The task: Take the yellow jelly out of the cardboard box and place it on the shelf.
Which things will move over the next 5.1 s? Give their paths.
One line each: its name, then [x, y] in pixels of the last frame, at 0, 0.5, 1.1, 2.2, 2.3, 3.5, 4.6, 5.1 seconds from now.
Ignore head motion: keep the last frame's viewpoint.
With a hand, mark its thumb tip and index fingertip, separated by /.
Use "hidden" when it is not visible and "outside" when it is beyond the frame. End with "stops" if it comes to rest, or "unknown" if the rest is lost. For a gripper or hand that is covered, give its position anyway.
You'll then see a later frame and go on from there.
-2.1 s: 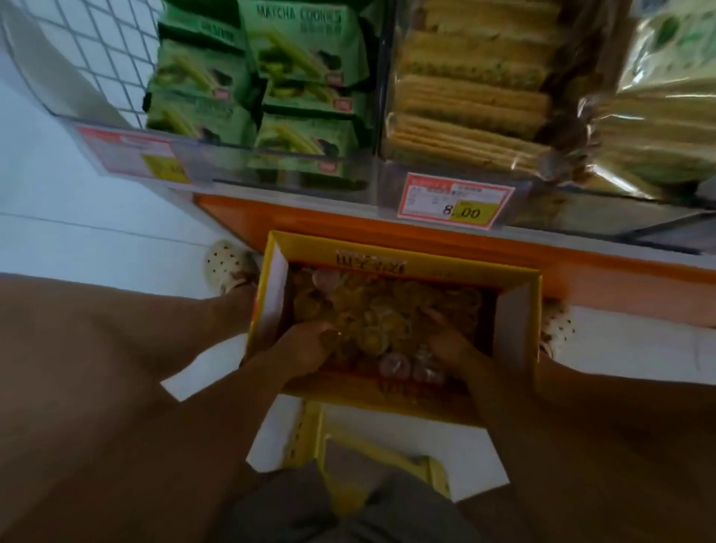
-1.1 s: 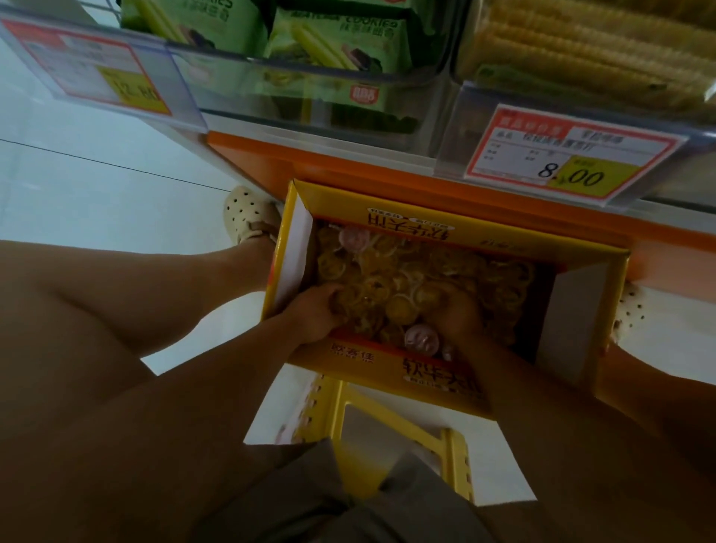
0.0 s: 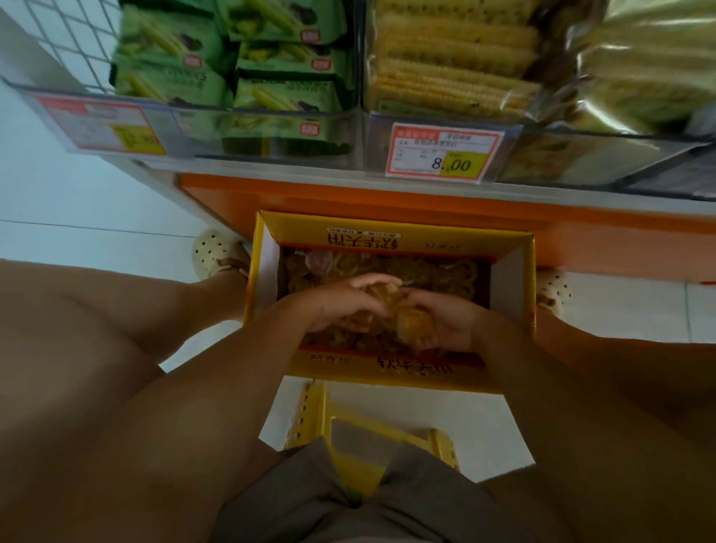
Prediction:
bunch of yellow jelly cups: [378, 299] [374, 316] [410, 321] hidden hidden hidden hidden hidden
bunch of yellow jelly cups: [415, 325] [428, 339] [456, 342] hidden hidden hidden hidden hidden
left hand: [386, 313]/[405, 283] [409, 296]/[395, 283] [440, 307]/[444, 287] unknown
right hand: [397, 305]/[385, 300] [417, 307]/[401, 299] [445, 314]/[428, 299] unknown

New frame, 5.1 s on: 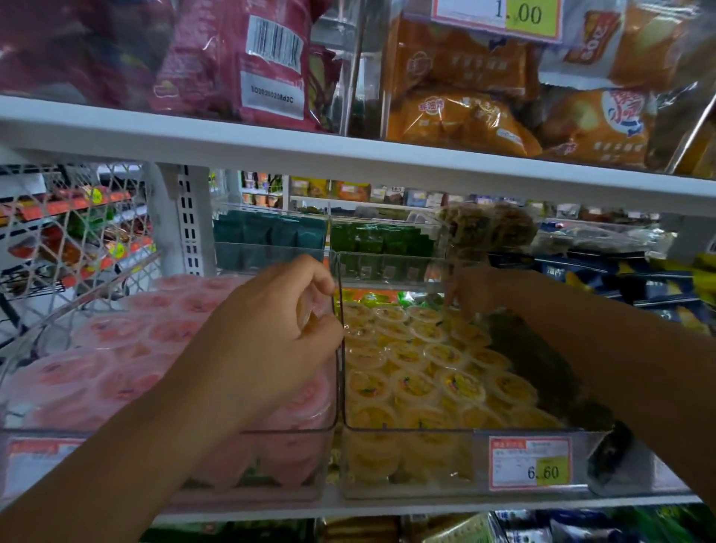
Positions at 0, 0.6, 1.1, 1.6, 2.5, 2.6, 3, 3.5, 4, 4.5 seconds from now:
bunch of yellow jelly cups: [374, 326] [399, 345] [407, 391] [392, 430] hidden hidden hidden hidden hidden hidden
left hand: [340, 320]/[341, 298] [418, 364]/[429, 235] [386, 420]/[385, 308] [350, 447]/[369, 361] outside outside outside outside outside outside
right hand: [460, 313]/[447, 304] [416, 320]/[401, 339] [418, 389]/[409, 379] [471, 359]/[453, 345] outside outside outside outside outside outside

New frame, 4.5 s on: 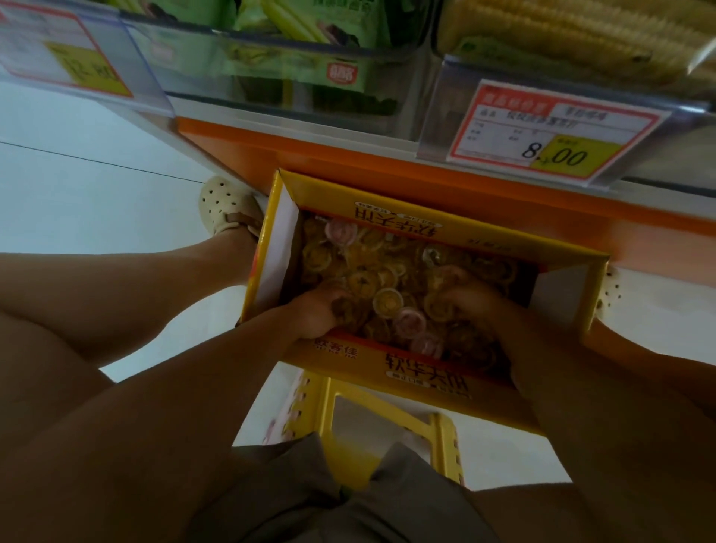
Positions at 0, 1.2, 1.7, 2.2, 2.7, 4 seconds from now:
bunch of yellow jelly cups: [348, 309] [367, 289] [362, 288] [386, 299] [392, 344] hidden
bunch of yellow jelly cups: [443, 293] [464, 314] [466, 316] [452, 305] [464, 366] hidden
left hand: [353, 310]/[361, 293] [374, 293]/[369, 277] [379, 295]/[367, 286] [396, 287]/[406, 285] [453, 332]/[441, 297] unknown
right hand: [433, 297]/[429, 275] [456, 317]/[456, 282] [460, 320]/[458, 283] [454, 270]/[440, 276] [451, 332]/[439, 297] unknown

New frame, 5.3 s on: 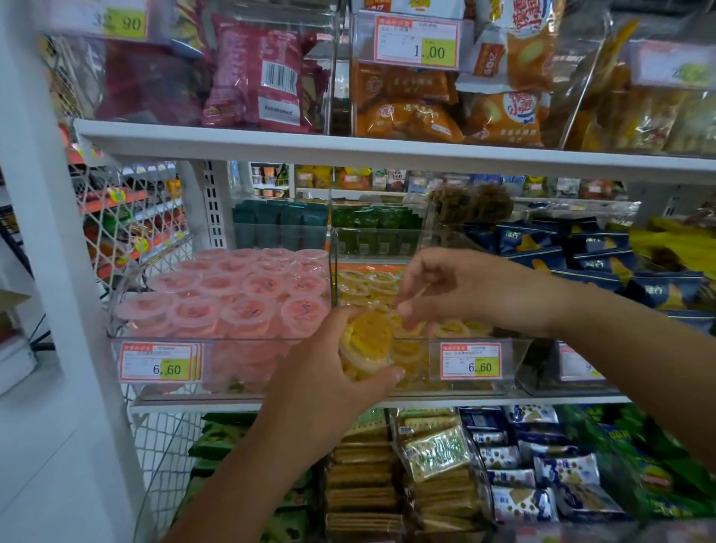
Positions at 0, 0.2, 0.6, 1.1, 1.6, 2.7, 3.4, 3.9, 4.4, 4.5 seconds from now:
bunch of yellow jelly cups: [367, 343] [394, 331] [365, 355] [366, 356] [382, 346] [365, 289] hidden hidden hidden hidden
left hand: [412, 369]/[380, 313] [442, 364]/[404, 299] [418, 370]/[402, 326] [405, 380]/[391, 297] [417, 365]/[401, 282] [344, 330]/[328, 284] [319, 517]/[328, 488] outside outside outside
right hand: [396, 315]/[397, 299] [377, 368]/[389, 312] [484, 297]/[471, 305] [476, 301]/[461, 305] [491, 324]/[466, 316] [379, 285]/[381, 291] [397, 388]/[378, 385] outside outside outside

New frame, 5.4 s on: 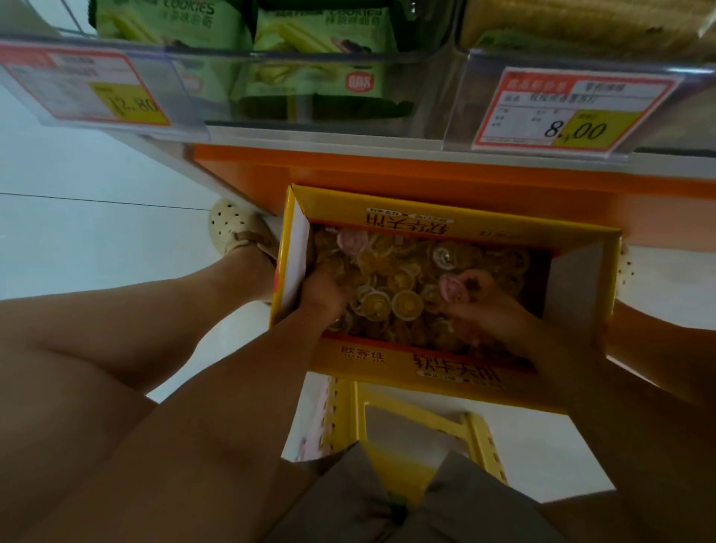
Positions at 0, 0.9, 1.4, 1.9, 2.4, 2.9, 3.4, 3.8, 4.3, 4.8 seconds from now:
bunch of pink jelly cups: [454, 290] [455, 294] [460, 374] hidden hidden hidden hidden hidden hidden hidden
left hand: [345, 273]/[338, 268] [390, 308]/[399, 280] [433, 291]/[429, 260] unknown
right hand: [438, 307]/[451, 283] [441, 313]/[452, 277] [422, 312]/[423, 246] unknown

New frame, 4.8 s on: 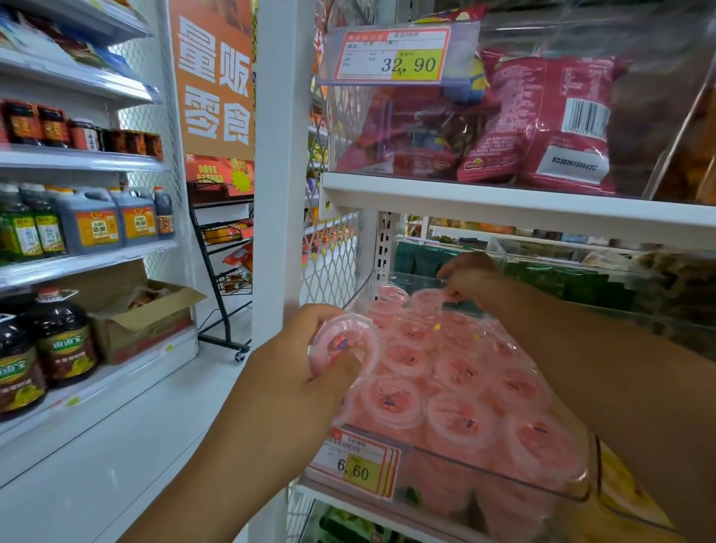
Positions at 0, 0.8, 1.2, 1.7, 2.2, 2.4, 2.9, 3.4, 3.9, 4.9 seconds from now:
bunch of pink jelly cups: [345, 352] [383, 316] [385, 314] [446, 299] [498, 314] [498, 312] hidden hidden hidden hidden
left hand: [357, 343]/[360, 325] [404, 315]/[384, 259] [405, 339]/[403, 272] [436, 334]/[411, 246] [421, 376]/[440, 344] [433, 372]/[450, 329] outside outside outside outside
right hand: [450, 290]/[439, 275] [442, 270]/[442, 268] [469, 302]/[473, 303] [455, 287]/[446, 285] [509, 295]/[503, 297] [509, 301]/[497, 302] outside outside outside outside

